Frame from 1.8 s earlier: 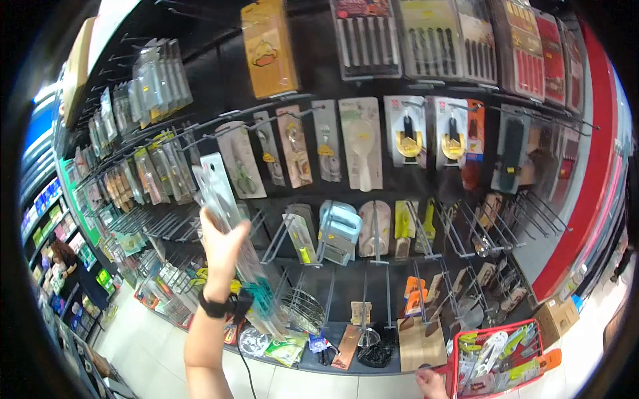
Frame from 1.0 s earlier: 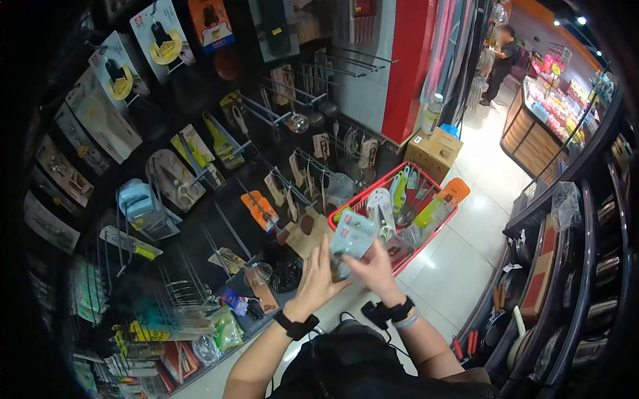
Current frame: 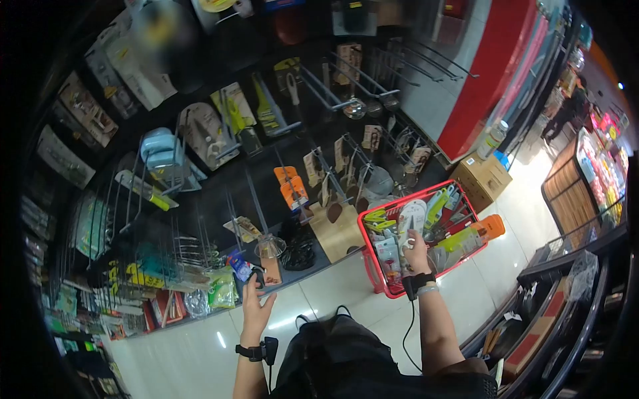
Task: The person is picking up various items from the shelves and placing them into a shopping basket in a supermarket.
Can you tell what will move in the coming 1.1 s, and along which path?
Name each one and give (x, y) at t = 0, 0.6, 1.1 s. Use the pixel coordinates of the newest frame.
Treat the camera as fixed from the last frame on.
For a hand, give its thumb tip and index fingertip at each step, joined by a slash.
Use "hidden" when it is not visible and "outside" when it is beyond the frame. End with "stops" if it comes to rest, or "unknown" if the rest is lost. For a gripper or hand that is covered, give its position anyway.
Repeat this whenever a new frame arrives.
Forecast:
left hand: (274, 297)/(256, 276) (226, 334)/(219, 324) (173, 370)/(169, 365)
right hand: (404, 248)/(409, 232) (276, 334)/(272, 324) (169, 356)/(164, 347)

